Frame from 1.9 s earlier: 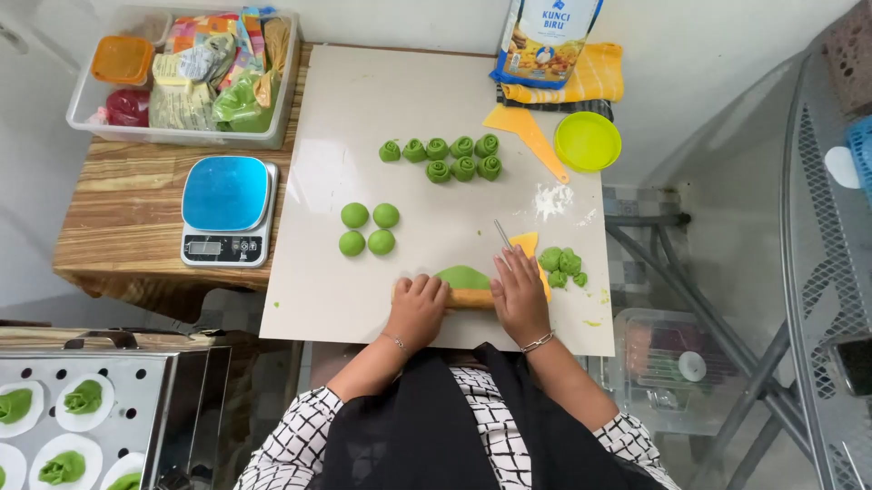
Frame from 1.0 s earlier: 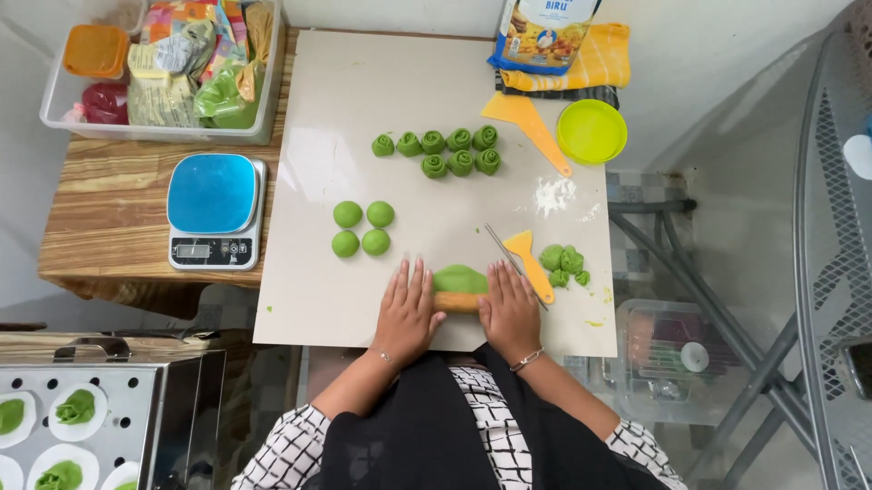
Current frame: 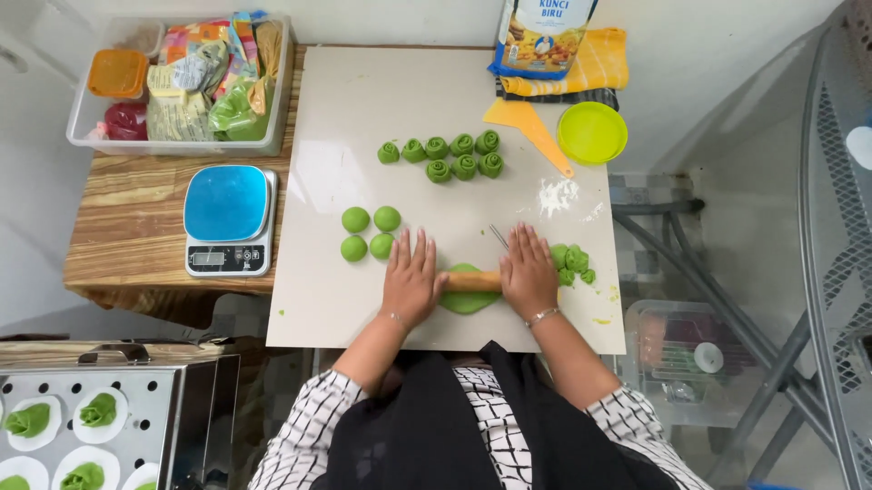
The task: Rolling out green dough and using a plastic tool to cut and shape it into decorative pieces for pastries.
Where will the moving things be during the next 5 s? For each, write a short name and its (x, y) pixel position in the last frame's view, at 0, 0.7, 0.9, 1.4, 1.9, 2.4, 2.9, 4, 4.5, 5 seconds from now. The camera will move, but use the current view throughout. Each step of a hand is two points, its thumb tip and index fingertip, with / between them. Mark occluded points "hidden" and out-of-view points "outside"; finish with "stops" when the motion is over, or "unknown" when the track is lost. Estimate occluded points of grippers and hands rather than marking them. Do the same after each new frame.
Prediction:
small yellow plastic scraper: (538, 261) (538, 261) (538, 261) (538, 261) (538, 261) (539, 256) (532, 239) (541, 218) stops
thin metal rod: (500, 238) (500, 238) (500, 238) (500, 238) (500, 238) (529, 236) (521, 218) (534, 204) stops
left hand: (450, 276)/(433, 241) (446, 288)/(433, 251) (450, 255)/(431, 224) (444, 313)/(434, 272) (434, 310)/(430, 281) (426, 305)/(430, 285) (425, 306)/(428, 284) (445, 284)/(433, 256) (446, 282)/(429, 251) (442, 259)/(420, 232)
right hand: (503, 259)/(510, 232) (495, 269)/(507, 242) (489, 239)/(508, 208) (494, 294)/(502, 263) (488, 303)/(497, 276) (527, 300)/(521, 270) (523, 276)/(514, 252) (487, 285)/(490, 263) (490, 267)/(505, 242) (489, 234)/(502, 207)

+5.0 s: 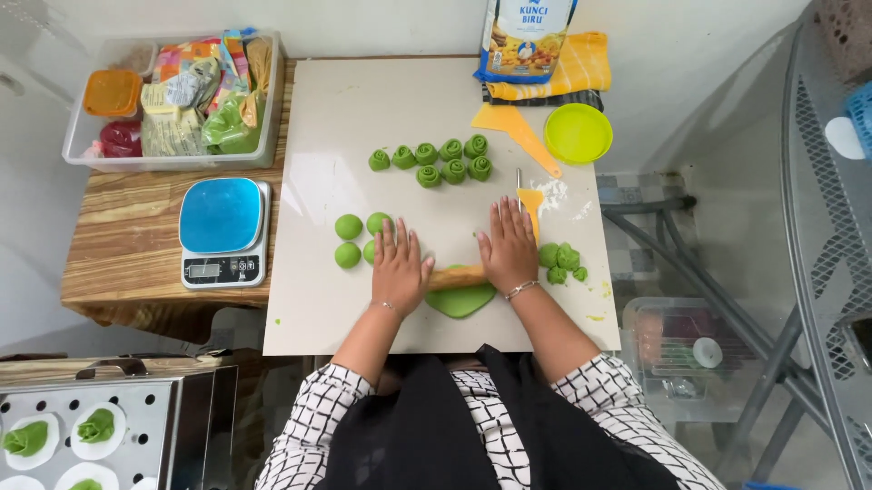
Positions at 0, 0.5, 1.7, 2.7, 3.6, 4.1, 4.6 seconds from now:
wooden rolling pin: (456, 276) (460, 308) (456, 275) (459, 301) (458, 294) (458, 281) (454, 265)
left hand: (435, 260)/(412, 235) (444, 335)/(430, 292) (438, 267)/(417, 235) (443, 338)/(428, 296) (444, 321)/(428, 279) (443, 293)/(428, 254) (439, 254)/(422, 222)
right hand: (479, 234)/(492, 207) (488, 313)/(493, 280) (479, 248)/(493, 219) (484, 308)/(492, 277) (480, 301)/(489, 268) (476, 278)/(485, 246) (474, 238)/(487, 210)

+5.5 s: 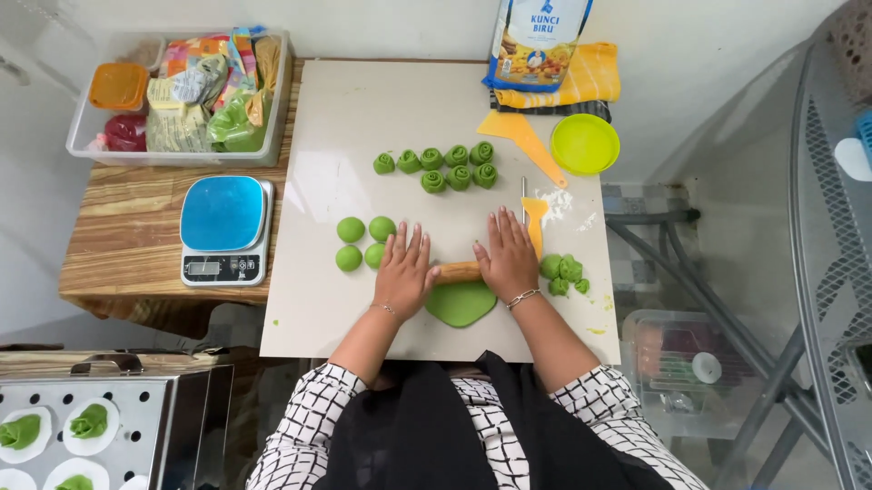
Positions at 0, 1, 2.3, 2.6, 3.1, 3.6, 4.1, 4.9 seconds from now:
wooden rolling pin: (456, 272) (463, 300) (458, 288) (460, 319) (456, 281) (457, 312) (456, 296) (457, 286)
left hand: (442, 268)/(427, 237) (448, 291)/(435, 259) (443, 273)/(424, 243) (442, 356)/(435, 308) (442, 266)/(426, 236) (438, 347)/(435, 302) (443, 301)/(431, 267) (442, 284)/(427, 249)
right hand: (475, 244)/(490, 217) (486, 304)/(494, 275) (481, 273)/(496, 241) (483, 353)/(494, 309) (478, 259)/(490, 232) (483, 345)/(488, 304) (481, 294)/(488, 264) (484, 282)/(489, 253)

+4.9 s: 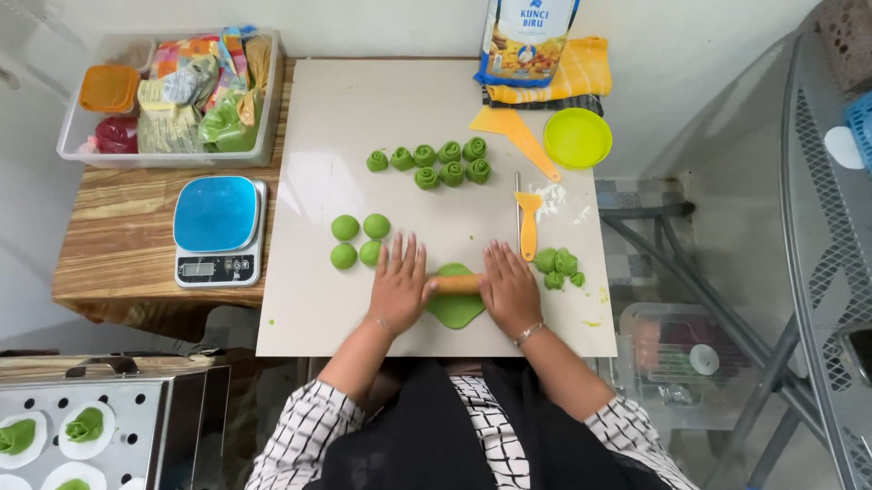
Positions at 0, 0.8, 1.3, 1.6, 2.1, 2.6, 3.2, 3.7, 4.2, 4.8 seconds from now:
wooden rolling pin: (454, 284) (454, 282) (452, 276) (453, 286) (454, 287) (453, 309) (454, 298) (455, 308) (456, 311) (454, 280)
left hand: (438, 283)/(422, 248) (439, 276)/(424, 247) (436, 267)/(419, 237) (438, 289)/(424, 256) (437, 300)/(426, 261) (428, 349)/(425, 307) (434, 282)/(421, 257) (436, 315)/(424, 278) (437, 323)/(423, 285) (437, 259)/(418, 231)
right hand: (480, 280)/(484, 250) (476, 275)/(484, 248) (476, 262)/(485, 236) (476, 289)/(484, 260) (478, 296)/(489, 264) (485, 351)/(488, 309) (482, 289)/(487, 263) (483, 330)/(489, 289) (482, 329)/(491, 292) (483, 260)/(490, 237)

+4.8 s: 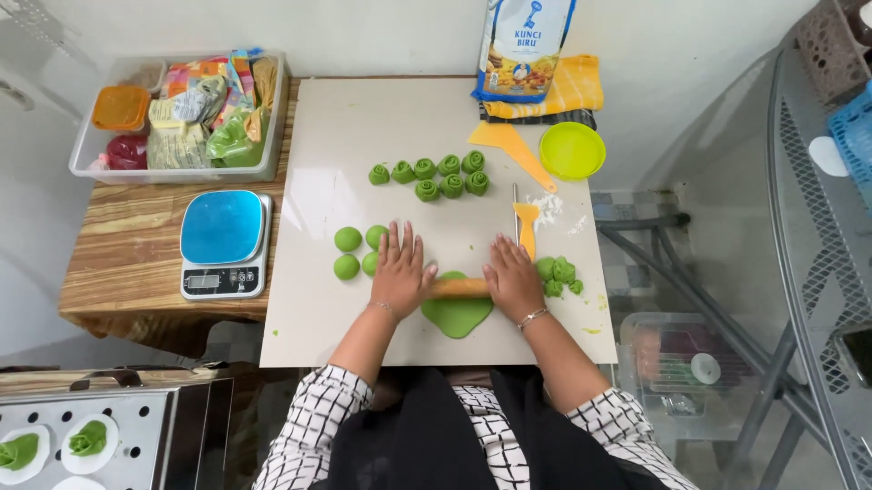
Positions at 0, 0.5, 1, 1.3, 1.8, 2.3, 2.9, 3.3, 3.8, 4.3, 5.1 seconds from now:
wooden rolling pin: (455, 287) (458, 303) (457, 315) (457, 297) (458, 307) (453, 274) (440, 290) (377, 323) (358, 298) stops
left hand: (439, 266)/(420, 239) (440, 301)/(426, 266) (445, 335)/(427, 292) (442, 289)/(423, 259) (442, 322)/(424, 283) (440, 254)/(422, 228) (426, 310)/(416, 291) (366, 346)/(352, 332) (348, 315)/(336, 301) (389, 318)/(392, 299) (418, 313)/(417, 291)
right hand: (484, 267)/(490, 245) (485, 302)/(493, 273) (484, 327)/(492, 296) (482, 286)/(491, 260) (482, 313)/(492, 283) (473, 240)/(482, 214) (543, 284)/(550, 259) (570, 286)/(578, 269) (559, 292)/(577, 274) (543, 296)/(574, 285) (548, 285)/(556, 295)

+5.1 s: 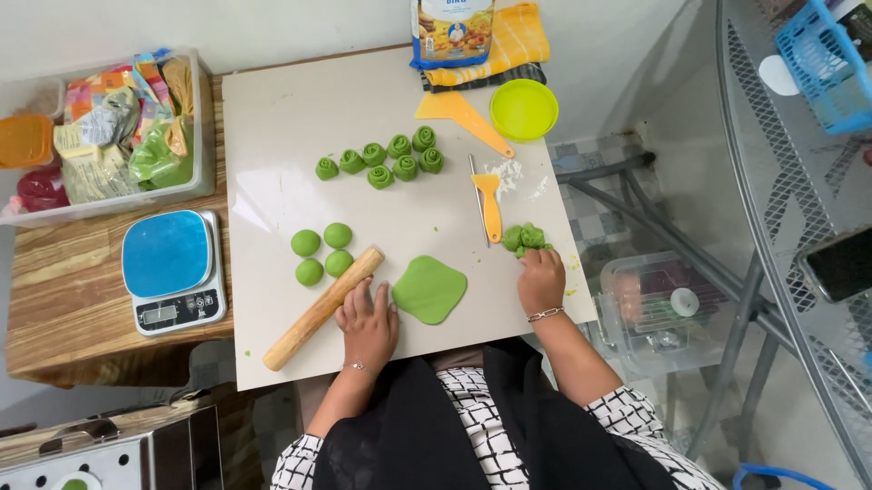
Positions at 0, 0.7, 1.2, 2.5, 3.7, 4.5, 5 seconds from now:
right hand: (520, 255)/(529, 264) (535, 265)/(529, 258) (569, 248)/(567, 244) (521, 260)/(525, 256) (484, 282)/(475, 270) (514, 251)/(502, 250) (516, 257)/(503, 260)

